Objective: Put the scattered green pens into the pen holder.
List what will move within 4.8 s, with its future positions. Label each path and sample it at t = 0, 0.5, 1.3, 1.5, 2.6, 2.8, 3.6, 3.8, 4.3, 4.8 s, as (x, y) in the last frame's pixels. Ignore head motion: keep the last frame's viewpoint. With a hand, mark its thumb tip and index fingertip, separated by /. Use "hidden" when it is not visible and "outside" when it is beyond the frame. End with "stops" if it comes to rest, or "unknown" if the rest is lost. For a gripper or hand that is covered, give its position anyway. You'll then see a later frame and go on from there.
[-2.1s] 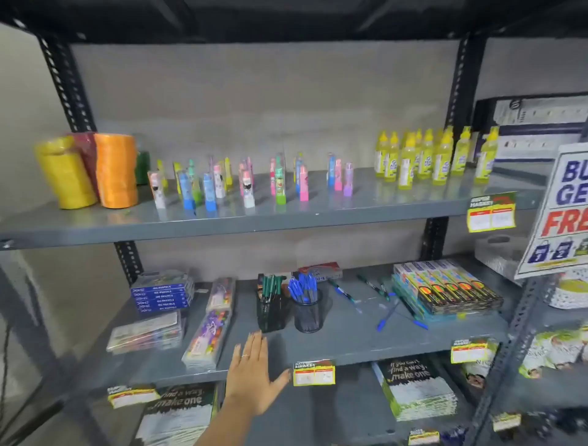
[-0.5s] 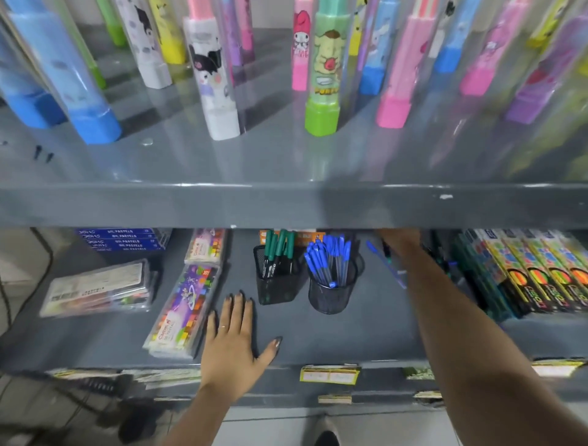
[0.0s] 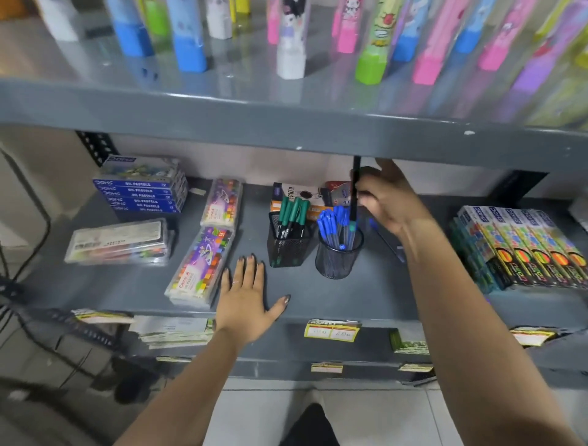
green-capped pen: (355, 193) (288, 215) hidden hidden hidden hidden hidden hidden hidden hidden
green-capped pen: (418, 223) (418, 223) (413, 216) (411, 218) (288, 207) (291, 215) hidden hidden hidden hidden
green-capped pen: (433, 231) (433, 231) (433, 231) (433, 231) (433, 231) (433, 231) (421, 221) (429, 192) (311, 183) (292, 217)
right hand: (354, 186)/(356, 164) (294, 212)/(288, 195) (416, 230)/(420, 227) (419, 228)/(423, 226) (286, 212)/(293, 180) (286, 214)/(296, 200) (428, 236)/(427, 233) (425, 206)/(428, 189) (306, 179)/(313, 169) (283, 218)/(290, 201)

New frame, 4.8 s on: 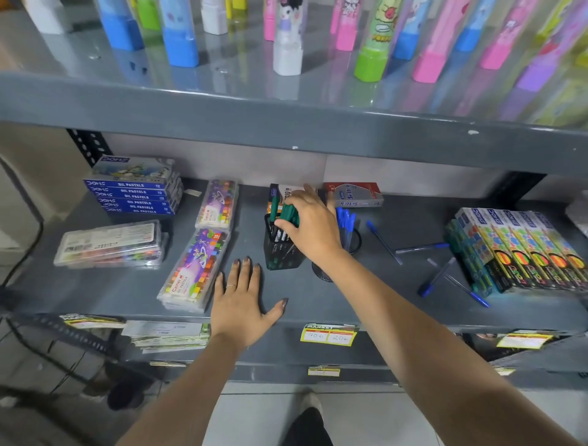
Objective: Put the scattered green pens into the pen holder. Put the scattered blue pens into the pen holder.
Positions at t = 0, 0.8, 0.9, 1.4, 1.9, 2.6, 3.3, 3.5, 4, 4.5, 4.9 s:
green-capped pen: hidden hidden hidden (452, 227) (332, 192) (306, 223) hidden hidden hidden hidden hidden
blue-capped pen: (384, 242) (384, 242) (384, 242) (384, 242) (384, 242) (384, 242) (385, 207) (376, 198) hidden hidden hidden
blue-capped pen: (422, 247) (422, 247) (422, 247) (422, 247) (422, 247) (422, 247) (422, 247) (422, 247) (422, 247) (399, 219) (382, 198)
right hand: (279, 220)/(286, 203) (446, 262)/(456, 249) (446, 261)/(459, 248) (454, 251)/(462, 239) (338, 191)/(341, 179) (316, 188)/(320, 181) (387, 206)/(393, 192) (387, 189)/(400, 177) (384, 210)/(387, 206) (412, 241)/(425, 230) (386, 195)/(405, 173)

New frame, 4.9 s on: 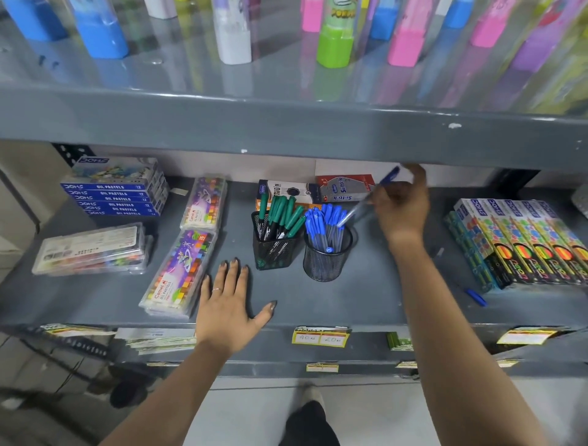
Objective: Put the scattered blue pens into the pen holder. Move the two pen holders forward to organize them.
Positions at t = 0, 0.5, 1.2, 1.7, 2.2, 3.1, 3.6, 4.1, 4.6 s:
blue-capped pen: (428, 270) (428, 270) (397, 261) (351, 233) hidden hidden hidden hidden hidden
blue-capped pen: (465, 290) (465, 290) (465, 290) (465, 290) (472, 296) (393, 214) hidden hidden hidden
angular black mesh pen holder: (277, 246) (277, 246) (277, 246) (277, 246) (277, 246) (277, 246) (277, 246) (275, 247) (271, 277)
round black mesh pen holder: (326, 257) (326, 257) (326, 257) (326, 257) (326, 257) (326, 257) (326, 257) (325, 256) (335, 277)
left hand: (272, 299)/(244, 267) (272, 300)/(244, 268) (271, 300)/(244, 269) (271, 300)/(244, 267) (271, 300)/(244, 267) (272, 300)/(245, 268) (272, 298)/(244, 263) (283, 253)/(265, 216) (278, 290)/(267, 246)
right hand: (377, 190)/(397, 165) (369, 225)/(370, 196) (401, 258)/(389, 245) (351, 213)/(353, 196) (428, 252)/(436, 250) (418, 201)/(438, 187) (350, 247)/(358, 202) (308, 258)/(346, 206) (318, 281)/(339, 245)

